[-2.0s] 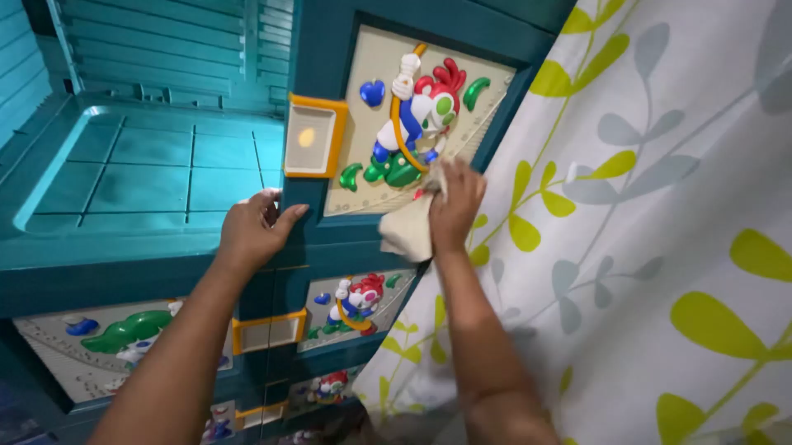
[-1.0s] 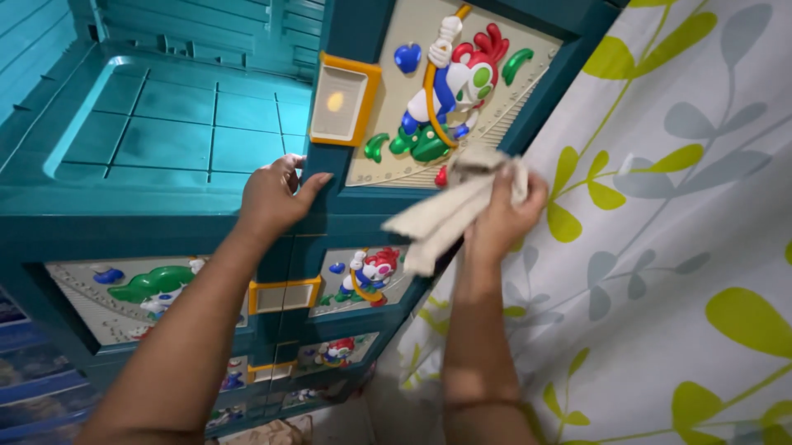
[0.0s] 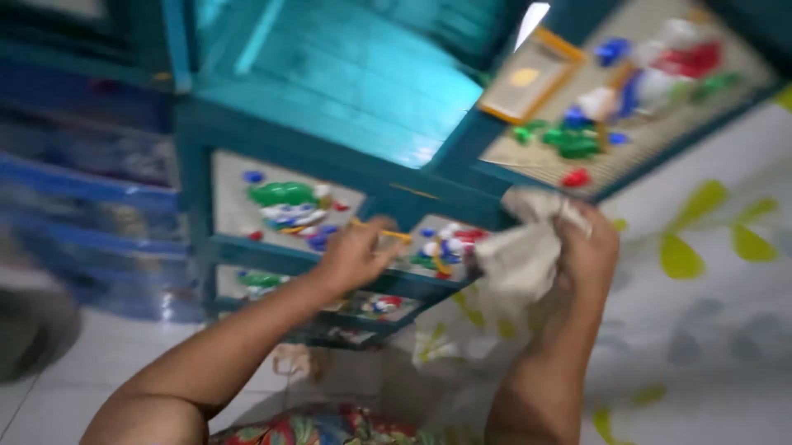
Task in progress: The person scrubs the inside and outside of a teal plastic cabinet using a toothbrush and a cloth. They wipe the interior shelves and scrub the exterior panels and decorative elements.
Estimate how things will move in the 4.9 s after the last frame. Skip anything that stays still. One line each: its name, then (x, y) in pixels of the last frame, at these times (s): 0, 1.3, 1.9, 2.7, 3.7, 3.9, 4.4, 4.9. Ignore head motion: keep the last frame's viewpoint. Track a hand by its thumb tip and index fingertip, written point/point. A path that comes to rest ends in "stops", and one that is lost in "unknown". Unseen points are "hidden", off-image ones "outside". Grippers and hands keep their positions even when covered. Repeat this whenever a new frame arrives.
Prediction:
beige cleaning cloth: (525, 247) (50, 275) (148, 292) (312, 332) outside outside outside outside
pink and white toothbrush: hidden hidden (251, 237) (310, 247) outside outside outside outside
left hand: (401, 251)/(391, 227) (42, 287)/(37, 279) (135, 289)/(141, 274) (293, 320)/(300, 307) outside outside outside outside
right hand: (556, 220)/(560, 206) (167, 90)/(178, 91) (269, 278)/(267, 255) (298, 280)/(298, 280) outside outside outside outside

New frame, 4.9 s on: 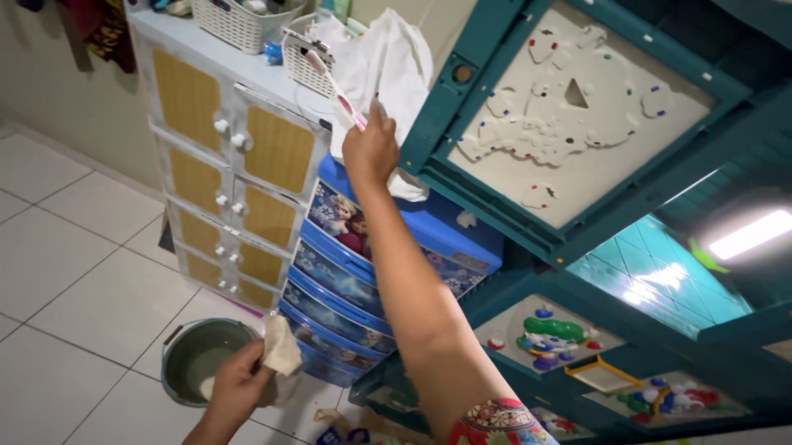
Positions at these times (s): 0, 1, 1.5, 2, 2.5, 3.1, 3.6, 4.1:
beige cleaning cloth: (280, 356) (514, 351) (570, 341) (588, 348) (560, 338) (557, 329) stops
pink and white toothbrush: (340, 95) (679, 283) (714, 303) (693, 295) (644, 283) (649, 274) (646, 275) (708, 310)
left hand: (278, 363)/(282, 349) (511, 344)/(514, 320) (559, 342)/(564, 326) (574, 326)/(590, 317) (567, 309)/(576, 308) (556, 305)/(568, 305) stops
right hand: (359, 127)/(375, 101) (691, 307)/(692, 296) (751, 329)/(739, 318) (723, 312)/(719, 305) (676, 298)/(668, 290) (678, 289)/(671, 284) (675, 287)/(673, 281) (744, 334)/(733, 321)

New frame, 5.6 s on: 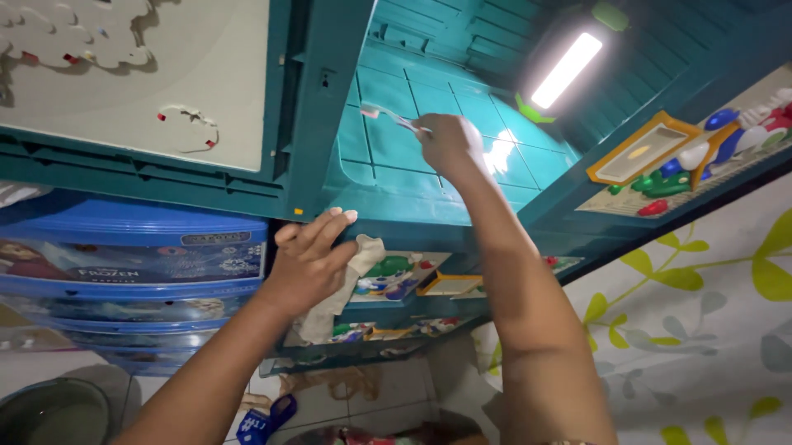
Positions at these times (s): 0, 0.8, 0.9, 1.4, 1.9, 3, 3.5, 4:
beige cleaning cloth: (339, 287) (351, 289) (352, 288) (353, 286) (390, 284) (476, 244) (422, 230) (421, 208)
pink and white toothbrush: (398, 120) (446, 132) (451, 143) (492, 188) (430, 230) (351, 234) (339, 232) (339, 236)
left hand: (341, 251)/(350, 252) (344, 256)/(353, 254) (345, 256)/(354, 254) (344, 258)/(355, 255) (377, 286)/(383, 277) (383, 248)/(367, 221) (373, 235)/(362, 210) (363, 232)/(361, 209)
right hand: (418, 133)/(414, 124) (467, 152)/(464, 151) (472, 169)/(470, 166) (520, 203)/(509, 195) (462, 252)/(459, 245) (466, 187)/(466, 188) (420, 166)/(415, 160) (381, 137)/(376, 127)

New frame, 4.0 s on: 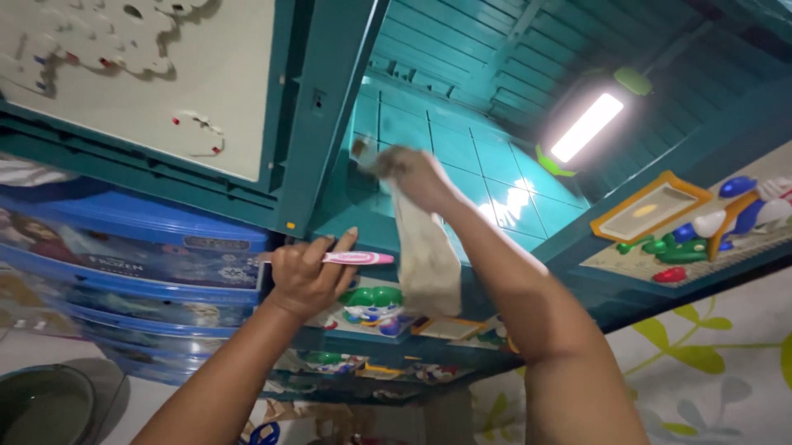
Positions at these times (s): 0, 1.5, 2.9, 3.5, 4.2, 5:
beige cleaning cloth: (421, 241) (411, 275) (433, 305) (411, 364) (538, 426) (490, 314)
pink and white toothbrush: (328, 257) (331, 258) (266, 321) (399, 341) (548, 383) (715, 202)
left hand: (353, 257)/(353, 233) (357, 260)/(355, 237) (288, 330)/(286, 304) (412, 399)/(418, 337) (523, 405)/(536, 402) (567, 249)/(545, 216)
right hand: (389, 168)/(385, 159) (366, 212)/(363, 203) (489, 279)/(489, 261) (406, 369)/(413, 353) (572, 395)/(549, 377) (738, 251)/(744, 221)

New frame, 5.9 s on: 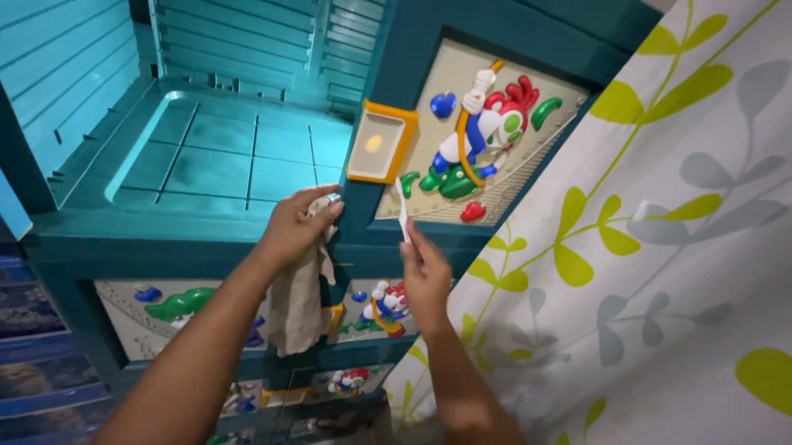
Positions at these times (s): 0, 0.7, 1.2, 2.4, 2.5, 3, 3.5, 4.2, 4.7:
beige cleaning cloth: (299, 290) (297, 294) (294, 295) (292, 298) (295, 296) (299, 297) (297, 298) (342, 350) (303, 359)
pink and white toothbrush: (405, 218) (387, 194) (379, 192) (392, 200) (376, 194) (413, 202) (405, 244) (362, 315) (325, 364)
left hand: (338, 209)/(336, 190) (337, 209)/(339, 193) (336, 211)/(338, 194) (340, 213)/(341, 197) (340, 212)/(342, 197) (343, 215)/(341, 196) (338, 212)/(339, 195) (313, 262)/(338, 249) (272, 278)/(304, 291)
right hand: (406, 244)/(410, 222) (417, 228)/(408, 203) (421, 230)/(402, 202) (417, 235)/(413, 212) (411, 231)/(404, 208) (436, 239)/(433, 217) (419, 270)/(417, 248) (368, 339)/(369, 318) (328, 378)/(324, 361)

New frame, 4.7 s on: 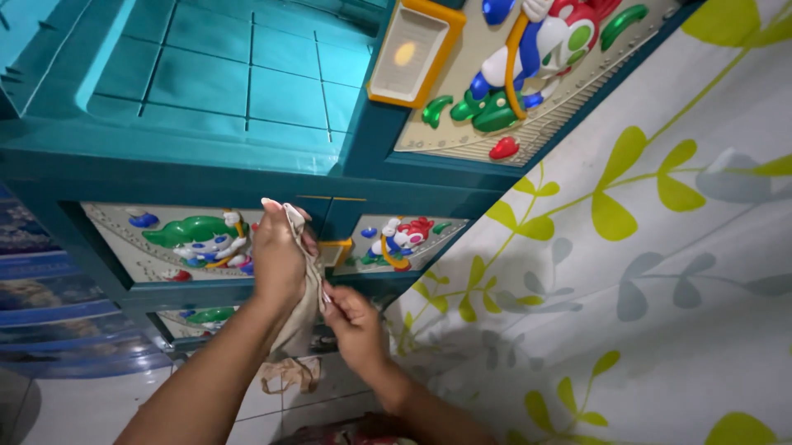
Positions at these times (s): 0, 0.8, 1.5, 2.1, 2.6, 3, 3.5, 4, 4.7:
beige cleaning cloth: (303, 290) (281, 239) (291, 236) (298, 235) (297, 233) (297, 237) (295, 232) stops
pink and white toothbrush: (324, 294) (397, 206) (453, 195) (502, 196) (549, 158) (527, 168) (526, 168) (524, 138) (531, 129)
left hand: (267, 205)/(302, 220) (360, 149)/(343, 105) (360, 154)/(349, 125) stops
right hand: (327, 307)/(323, 291) (400, 236)/(406, 214) (454, 226)/(458, 208) (502, 225)/(511, 208) (533, 187)/(548, 172) (517, 192)/(526, 177) (507, 192)/(522, 177) (513, 172)/(527, 154) (541, 164)/(546, 143)

